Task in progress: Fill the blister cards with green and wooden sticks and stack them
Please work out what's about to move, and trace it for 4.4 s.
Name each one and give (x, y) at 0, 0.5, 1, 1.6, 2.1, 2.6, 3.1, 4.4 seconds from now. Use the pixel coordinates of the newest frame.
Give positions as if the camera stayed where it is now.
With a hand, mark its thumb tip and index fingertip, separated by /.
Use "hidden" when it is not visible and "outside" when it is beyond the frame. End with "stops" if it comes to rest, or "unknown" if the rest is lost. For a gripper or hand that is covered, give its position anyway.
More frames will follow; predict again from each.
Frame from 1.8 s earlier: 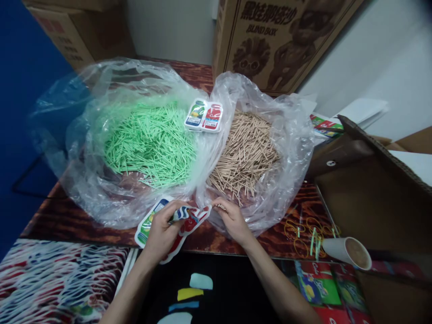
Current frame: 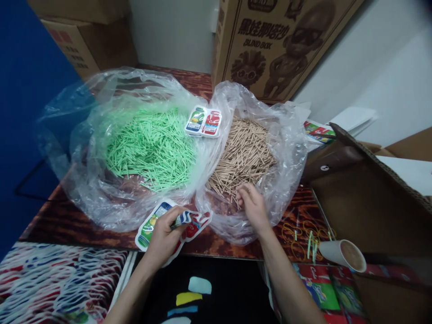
green and red soda-print blister card: (192, 221) (195, 223) (191, 222) (191, 216) (191, 211) (163, 218) (99, 201) (92, 185)
bunch of brown wooden sticks: (240, 196) (232, 183) (234, 186) (206, 193) (197, 203) hidden hidden hidden
left hand: (189, 220)/(195, 217) (192, 221)/(196, 219) (189, 217)/(192, 219) (192, 212)/(190, 214) (189, 208)/(191, 209) (154, 209)/(156, 210) (94, 194)/(90, 194) (80, 181)/(52, 177)
right hand: (238, 190)/(235, 192) (231, 186)/(226, 185) (229, 182)/(229, 186) (209, 180)/(209, 181) (201, 194)/(196, 187) (185, 179)/(182, 186) (180, 178)/(182, 159) (170, 140)/(172, 142)

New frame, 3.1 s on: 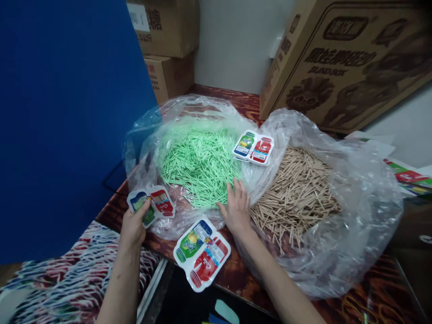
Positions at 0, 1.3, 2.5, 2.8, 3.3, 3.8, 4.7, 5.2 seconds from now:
green and red soda-print blister card: (151, 204) (147, 188) stops
bunch of green sticks: hidden (224, 174) (225, 176) (226, 175) (220, 191) (224, 205) (232, 234) (231, 232)
left hand: (153, 200)/(148, 198) (143, 185)/(126, 177) (216, 156)/(214, 152) (227, 179)/(226, 190) (221, 188)/(219, 199) (238, 243)/(244, 216) (198, 237)/(195, 227) (193, 231)/(191, 236)
right hand: (221, 201)/(227, 183) (219, 163)/(222, 165) (217, 160)/(222, 164) (222, 154)/(226, 158) (218, 180)/(219, 180) (226, 234)/(221, 231) stops

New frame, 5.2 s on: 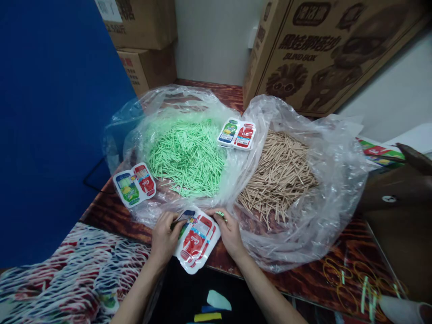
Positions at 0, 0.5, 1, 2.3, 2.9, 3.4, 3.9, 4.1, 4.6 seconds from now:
green and red soda-print blister card: (192, 237) (189, 236) (184, 234) (210, 259) (189, 243) (186, 239) (183, 236) (179, 234) (173, 219)
bunch of green sticks: (219, 214) (220, 214) (221, 215) (233, 208) (229, 211) (228, 212) stops
left hand: (183, 219)/(181, 224) (180, 219)/(177, 220) (173, 219)/(175, 218) (210, 233)/(215, 235) (181, 220)/(182, 222) (181, 218)/(179, 220) (177, 217)/(175, 218) (174, 213)/(173, 213) (172, 202)/(171, 204)
right hand: (215, 214)/(209, 216) (215, 215)/(209, 215) (216, 215)/(209, 215) (226, 207)/(219, 207) (222, 209)/(215, 211) (222, 211)/(215, 213) stops

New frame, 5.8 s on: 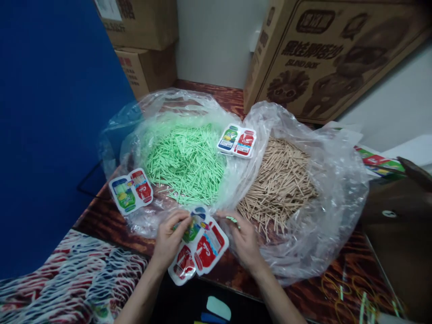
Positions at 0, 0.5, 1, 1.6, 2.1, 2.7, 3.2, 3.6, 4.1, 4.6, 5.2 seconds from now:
green and red soda-print blister card: (190, 243) (221, 245) (220, 240) (216, 241) (226, 249) (226, 241) (227, 245) (239, 248) (234, 250) (234, 248) (226, 232)
bunch of green sticks: (232, 220) (235, 202) (224, 209) hidden hidden hidden hidden hidden hidden hidden hidden
left hand: (189, 218)/(192, 221) (211, 218)/(214, 222) (208, 216)/(213, 217) (203, 216)/(207, 215) (216, 251)/(215, 244) (218, 241)/(221, 246) (222, 233)/(220, 241) (237, 247)/(231, 242) (238, 237)/(235, 236) (241, 239)/(236, 243) (238, 223)/(235, 218)
right hand: (224, 218)/(217, 215) (232, 195)/(228, 198) (230, 212)/(223, 214) (221, 224)/(218, 201) (233, 239)/(218, 237) (239, 230)/(246, 245) (238, 232)/(244, 246) (245, 228)/(253, 242) (242, 228)/(250, 243) (246, 229)/(248, 243) (251, 194)/(244, 192)

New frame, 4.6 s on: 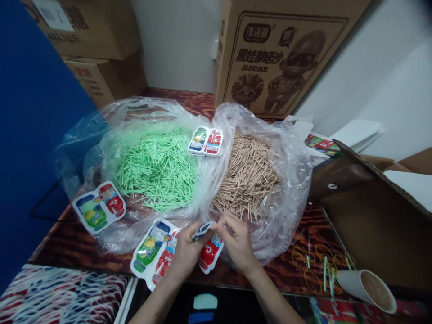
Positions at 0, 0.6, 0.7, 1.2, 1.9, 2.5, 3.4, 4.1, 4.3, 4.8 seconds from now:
green and red soda-print blister card: (207, 244) (201, 230) (198, 230) (199, 234) (197, 235) (180, 240) (177, 241) (179, 241) (182, 241) (190, 243)
bunch of brown wooden sticks: hidden hidden hidden (226, 180) (238, 184) (222, 224) (222, 228) stops
left hand: (214, 233)/(211, 238) (210, 219)/(209, 215) (209, 220)/(208, 215) (208, 223)/(208, 212) (205, 224)/(205, 220) (190, 228)/(189, 222) (186, 227)/(183, 225) (187, 230)/(185, 227) (188, 232)/(186, 228) (195, 231)/(194, 228)
right hand: (215, 223)/(220, 236) (224, 190)/(218, 189) (224, 189)/(222, 189) (225, 188)/(223, 188) (232, 183)/(231, 182) (218, 224)/(215, 225) (217, 227)/(212, 229) stops

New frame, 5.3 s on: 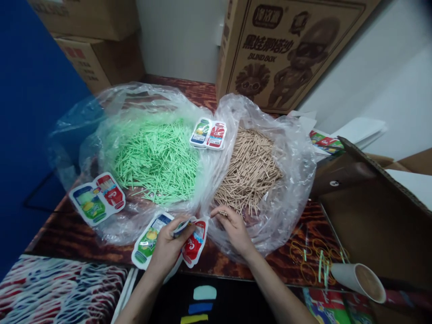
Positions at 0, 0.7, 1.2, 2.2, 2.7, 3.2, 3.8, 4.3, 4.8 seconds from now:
green and red soda-print blister card: (190, 238) (193, 232) (197, 231) (199, 226) (200, 215) (189, 218) (88, 201) (90, 198) (91, 201)
bunch of brown wooden sticks: (223, 215) (220, 198) (218, 199) (214, 196) (208, 196) hidden hidden hidden hidden
left hand: (197, 226)/(197, 220) (199, 221)/(201, 220) (202, 220)/(201, 224) (204, 214)/(203, 216) (197, 211)/(200, 208) (189, 211)/(191, 211) (85, 196)/(80, 193) (101, 204)/(79, 195) (168, 224)/(168, 210)
right hand: (217, 214)/(211, 217) (210, 200)/(206, 202) (209, 199)/(204, 204) (216, 184)/(215, 187) (216, 199)/(212, 185) (207, 206)/(201, 213) (177, 201)/(173, 207) (174, 207)/(177, 212) (168, 200)/(168, 197)

